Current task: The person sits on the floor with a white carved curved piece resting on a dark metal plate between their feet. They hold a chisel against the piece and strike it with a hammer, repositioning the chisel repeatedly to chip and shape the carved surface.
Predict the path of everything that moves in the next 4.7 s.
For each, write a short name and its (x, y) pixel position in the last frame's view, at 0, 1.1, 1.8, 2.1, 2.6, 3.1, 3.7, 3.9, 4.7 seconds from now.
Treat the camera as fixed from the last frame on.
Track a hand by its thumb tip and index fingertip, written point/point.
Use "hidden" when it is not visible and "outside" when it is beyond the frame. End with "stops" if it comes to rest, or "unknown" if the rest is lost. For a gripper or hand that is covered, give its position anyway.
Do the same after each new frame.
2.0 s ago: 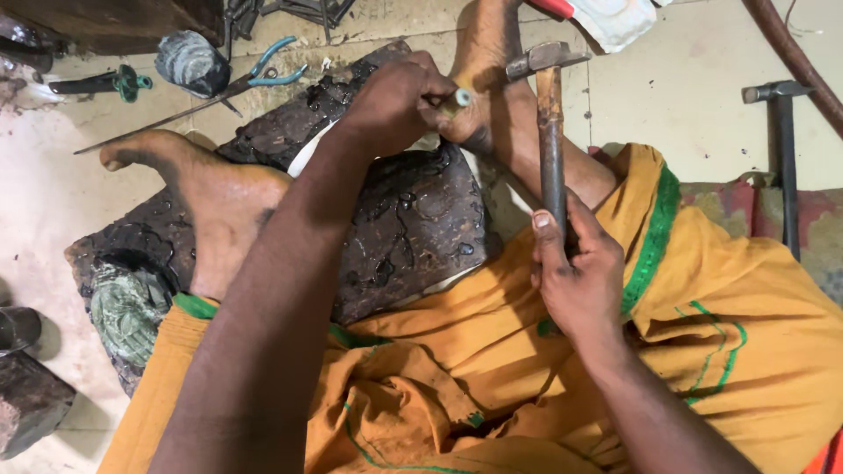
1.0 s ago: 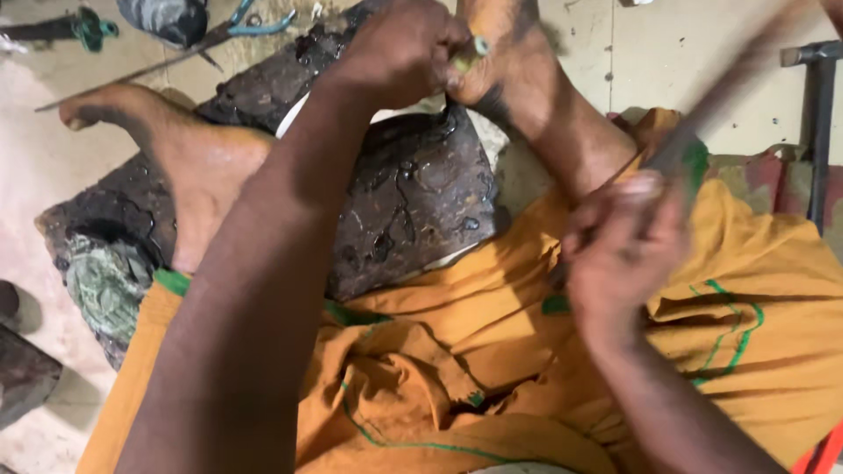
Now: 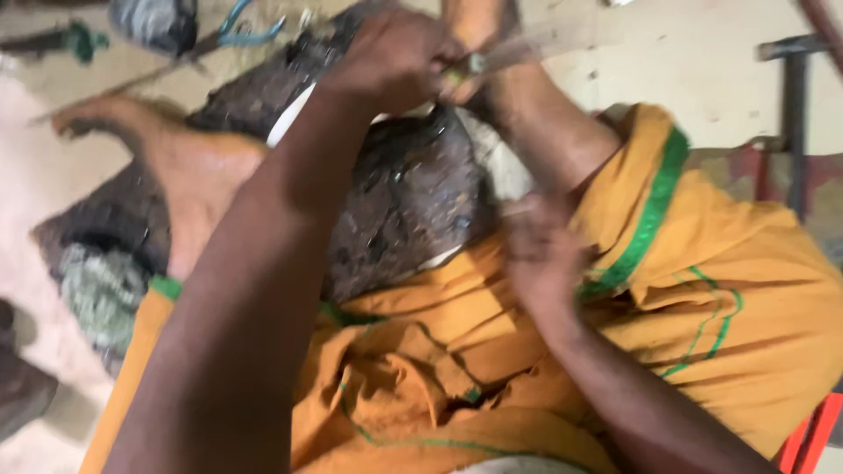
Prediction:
wooden-handled hammer: (524, 138) (651, 42) (478, 47) (459, 70) (463, 58) (602, 9) outside outside (500, 51)
small metal chisel: (461, 71) (415, 52) (390, 60) (379, 65) (368, 62) (372, 28) (367, 35) (366, 38) (392, 29)
left hand: (466, 86)/(462, 61) (420, 79)/(409, 52) (398, 90)/(378, 72) (386, 87)/(365, 73) (374, 81)/(363, 68) (380, 49)/(375, 49) (377, 54)/(372, 42) (377, 58)/(371, 46) (390, 51)/(389, 41)
right hand: (554, 197)/(544, 191) (582, 146)/(577, 131) (514, 128)/(529, 83) (512, 144)/(524, 94) (493, 127)/(501, 60) (629, 125)/(642, 79) (623, 48)/(643, 33) (584, 43)/(604, 15) (534, 60)/(551, 24)

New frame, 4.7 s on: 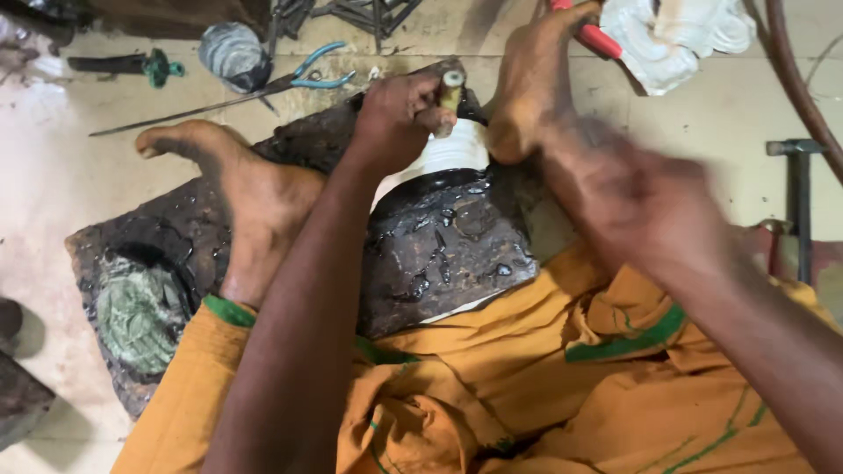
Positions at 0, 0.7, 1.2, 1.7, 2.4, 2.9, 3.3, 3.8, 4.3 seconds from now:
wooden-handled hammer: (566, 132) (607, 132) (593, 154) (637, 178) (477, 132) (429, 161) (457, 128) (599, 62) (482, 144)
small metal chisel: (449, 95) (490, 99) (512, 112) (319, 60) (362, 159) (372, 152) (381, 142) stops
left hand: (445, 112)/(445, 104) (485, 122)/(474, 100) (500, 109)/(505, 92) (350, 72)/(345, 68) (375, 161)/(346, 146) (380, 156)/(364, 143) (392, 152)/(377, 138) (392, 147)/(379, 126) (397, 149)/(382, 127)
right hand: (600, 144)/(612, 115) (630, 182)/(625, 173) (609, 225)/(607, 209) (632, 243)/(624, 248) (558, 198)/(531, 122) (521, 190)/(480, 125) (537, 185)/(516, 136) (562, 159)/(546, 104) (539, 190)/(529, 146)

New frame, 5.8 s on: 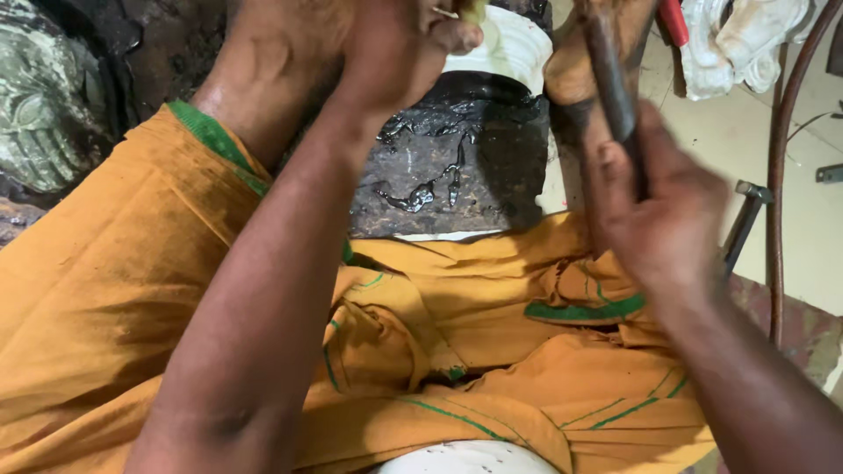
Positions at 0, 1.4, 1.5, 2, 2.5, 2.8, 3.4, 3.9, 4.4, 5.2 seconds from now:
wooden-handled hammer: (609, 72) (441, 105) (437, 86) (448, 114) (479, 37) (505, 29) (544, 25) (528, 36) (725, 6) outside
small metal chisel: (472, 13) (382, 78) (382, 78) (387, 64) (389, 58) (391, 51) (391, 39) (417, 31) outside outside
left hand: (465, 49)/(459, 30) (381, 86)/(338, 33) (377, 81)/(334, 41) (386, 66)/(366, 70) (379, 75)/(332, 14) (387, 69)/outside (393, 53)/outside (424, 43)/outside (397, 9)/outside (402, 10)/outside
right hand: (612, 144)/(636, 98) (543, 163)/(460, 112) (548, 154)/(472, 95) (540, 158)/(458, 117) (568, 133)/(527, 61) (573, 143)/(545, 63) (584, 125)/(583, 33) (588, 140)/(591, 70) (683, 106)/(756, 5) (659, 61)/outside

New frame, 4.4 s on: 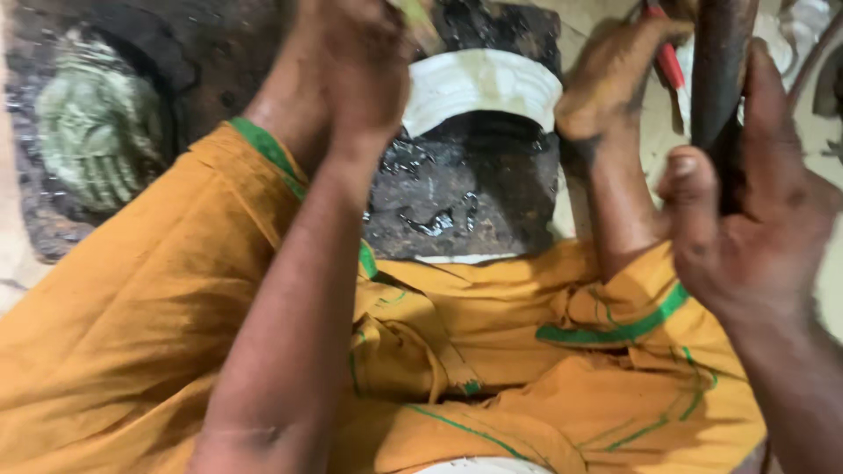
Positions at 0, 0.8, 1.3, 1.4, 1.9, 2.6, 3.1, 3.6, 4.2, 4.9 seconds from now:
wooden-handled hammer: (718, 66) (768, 49) (542, 70) (605, 50) (740, 64) (585, 85) (742, 78) (580, 88) (581, 95) (668, 148)
small metal chisel: (419, 24) (439, 36) (446, 36) (451, 29) (462, 28) (474, 24) (484, 41) (473, 32) (443, 42) hidden
left hand: (421, 53)/(390, 2) (425, 54)/(416, 2) (447, 56)/outside (446, 57)/outside (450, 52)/(448, 1) (466, 53)/outside (466, 43)/(476, 20) (461, 52)/(463, 13) (430, 61)/outside (414, 88)/(372, 33)
right hand: (684, 148)/(745, 66) (664, 114)/(705, 20) (597, 164)/(596, 72) (631, 128)/(644, 41) (670, 135)/(721, 50) (618, 137)/(636, 64) (667, 124)/(703, 52) (667, 163)/(705, 100) (609, 118)/(640, 32) (665, 245)/(692, 195)

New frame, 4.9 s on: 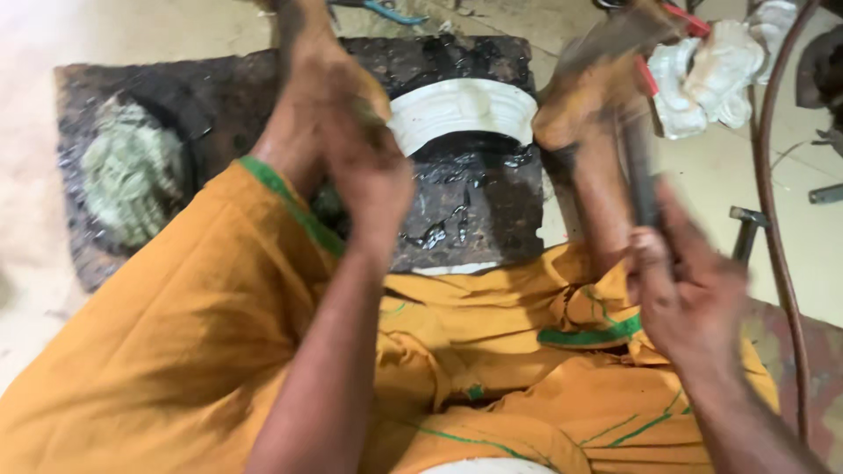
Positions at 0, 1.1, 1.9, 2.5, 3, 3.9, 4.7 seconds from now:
wooden-handled hammer: (637, 151) (595, 258) (624, 229) (590, 76) (446, 89) (488, 81) (473, 82)
small metal chisel: hidden hidden hidden (408, 74) (390, 89) (394, 86) (398, 83)
left hand: (400, 118)/(357, 75) (435, 126)/(409, 99) (460, 123)/(454, 108) (404, 78)/(386, 40) (395, 92)/(354, 61) (390, 103)/(342, 53) (395, 99)/(343, 45)
right hand: (646, 243)/(667, 193) (595, 324)/(607, 291) (644, 294)/(656, 256) (630, 157)/(642, 88) (520, 145)/(473, 81) (507, 130)/(477, 64) (537, 148)/(524, 88)

